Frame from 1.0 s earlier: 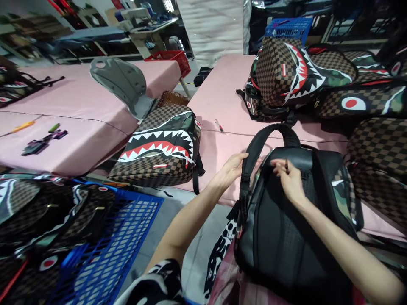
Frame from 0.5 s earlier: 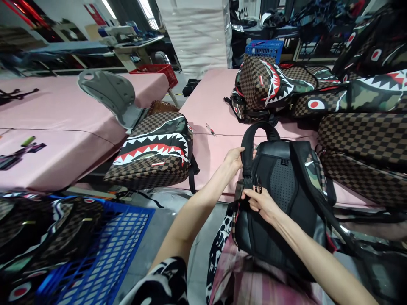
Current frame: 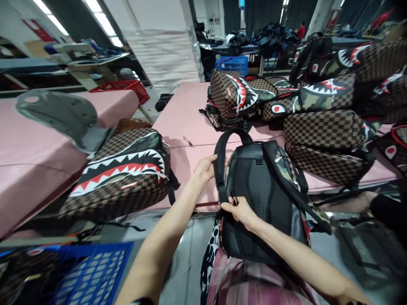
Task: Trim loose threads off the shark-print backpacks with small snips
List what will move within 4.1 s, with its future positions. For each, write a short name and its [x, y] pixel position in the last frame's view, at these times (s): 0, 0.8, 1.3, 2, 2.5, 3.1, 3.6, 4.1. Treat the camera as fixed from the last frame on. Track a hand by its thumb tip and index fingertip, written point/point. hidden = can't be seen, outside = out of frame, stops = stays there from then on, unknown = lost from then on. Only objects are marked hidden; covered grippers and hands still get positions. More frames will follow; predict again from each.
small black thread snips: [234, 201] [268, 164] [266, 185] [275, 168] hidden hidden hidden [272, 157]
left hand: [218, 156]/[224, 153] [256, 170]/[255, 166] [260, 164]/[252, 165] [257, 174]/[256, 172] [257, 174]/[255, 175] [257, 174]/[254, 175] [257, 175]/[255, 173] [260, 172]/[258, 169]
right hand: [223, 205]/[226, 209] [269, 168]/[270, 165] [275, 179]/[270, 181] [271, 172]/[268, 163] [267, 165]/[265, 165] [264, 166]/[263, 165] [264, 167]/[262, 167] [269, 160]/[266, 156]

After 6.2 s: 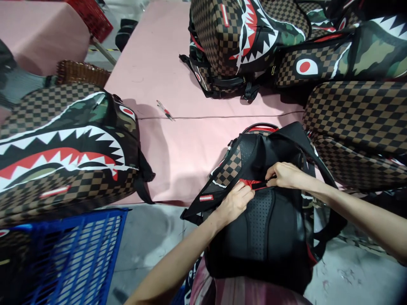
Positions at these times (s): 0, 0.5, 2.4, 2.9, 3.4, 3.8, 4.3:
small black thread snips: [262, 183] [265, 174] [280, 176] [284, 200] [355, 247] [252, 208] [222, 198]
left hand: [248, 196]/[254, 196] [251, 194]/[254, 195] [253, 162]/[259, 157] [213, 164]/[216, 162] [222, 180]/[224, 176] [216, 191]/[216, 184] [212, 190]/[213, 191]
right hand: [268, 186]/[265, 183] [263, 177]/[262, 176] [287, 175]/[276, 163] [288, 204]/[286, 203] [336, 243]/[325, 236] [256, 213]/[258, 199] [226, 201]/[228, 198]

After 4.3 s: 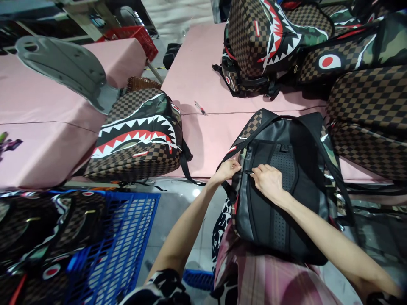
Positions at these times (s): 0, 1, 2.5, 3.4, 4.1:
small black thread snips: [249, 172] hidden [250, 171] [256, 173] [256, 187]
left hand: [240, 167]/[239, 169] [242, 169]/[243, 171] [240, 173]/[243, 174] [241, 181]/[244, 181] [233, 193]/[231, 202]
right hand: [253, 173]/[253, 174] [252, 174]/[251, 176] [256, 170]/[255, 171] [259, 174]/[261, 177] [258, 189]/[259, 184]

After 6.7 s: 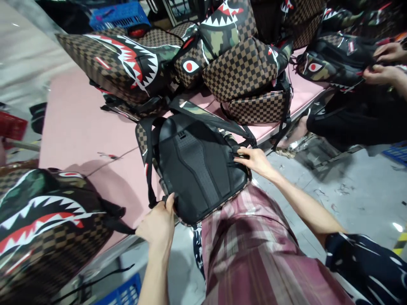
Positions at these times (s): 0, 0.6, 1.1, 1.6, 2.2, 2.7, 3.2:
checkered shark-print backpack with black padded back: [198, 165] [205, 165] [205, 166] [206, 165] [206, 161] [220, 149] [205, 159]
small black thread snips: [241, 155] [255, 177] [255, 178] [257, 177] [262, 178] [234, 200] [264, 165]
left hand: [180, 192]/[175, 205] [243, 174]/[244, 175] [249, 176]/[248, 175] [253, 175]/[252, 176] [185, 202]/[187, 202] [205, 181]/[209, 190] [179, 192]/[178, 205]
right hand: [234, 159]/[237, 155] [261, 180]/[258, 179] [261, 181]/[257, 180] [261, 182]/[258, 183] [250, 180]/[245, 176] [231, 202]/[224, 200] [259, 166]/[256, 166]

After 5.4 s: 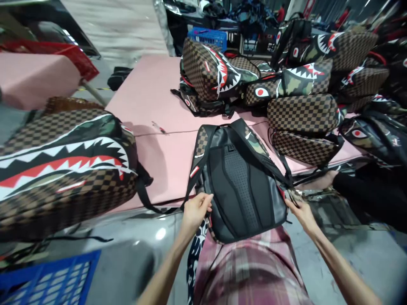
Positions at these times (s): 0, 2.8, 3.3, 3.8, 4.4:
checkered shark-print backpack with black padded back: [242, 186] hidden [255, 163] [254, 162] [274, 156]
small black thread snips: [293, 199] hidden hidden hidden [324, 155]
right hand: [288, 200]/[290, 205] [296, 166]/[293, 166] unknown

